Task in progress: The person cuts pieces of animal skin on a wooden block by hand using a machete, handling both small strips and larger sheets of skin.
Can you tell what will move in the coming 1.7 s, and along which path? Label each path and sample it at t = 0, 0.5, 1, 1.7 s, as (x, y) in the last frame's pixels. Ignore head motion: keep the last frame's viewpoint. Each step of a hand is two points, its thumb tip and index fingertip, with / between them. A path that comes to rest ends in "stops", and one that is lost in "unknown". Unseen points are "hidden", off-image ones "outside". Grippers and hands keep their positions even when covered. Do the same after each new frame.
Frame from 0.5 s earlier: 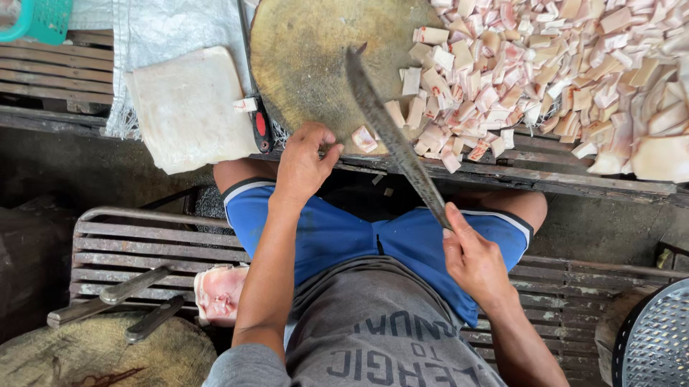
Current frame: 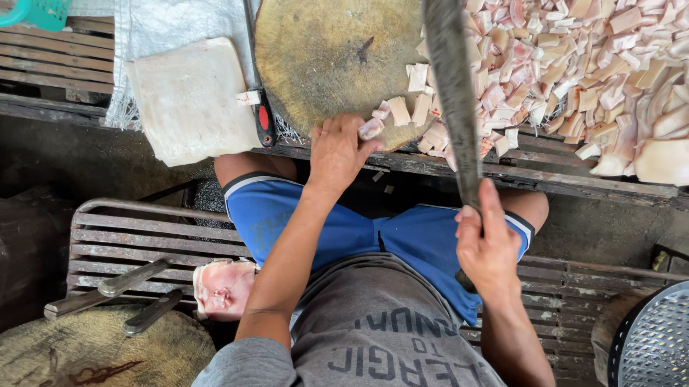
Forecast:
machete: (458, 113) (397, 134) (406, 145) (611, 67)
small pink piece of skin: (370, 129) (375, 126) (387, 109) hidden
left hand: (380, 146)/(362, 127) (365, 153)/(350, 129) (365, 131)/(353, 119) (513, 46)/(529, 13)
right hand: (470, 212)/(490, 181) (435, 215)/(440, 180) (454, 204)/(451, 177) (586, 130)/(613, 96)

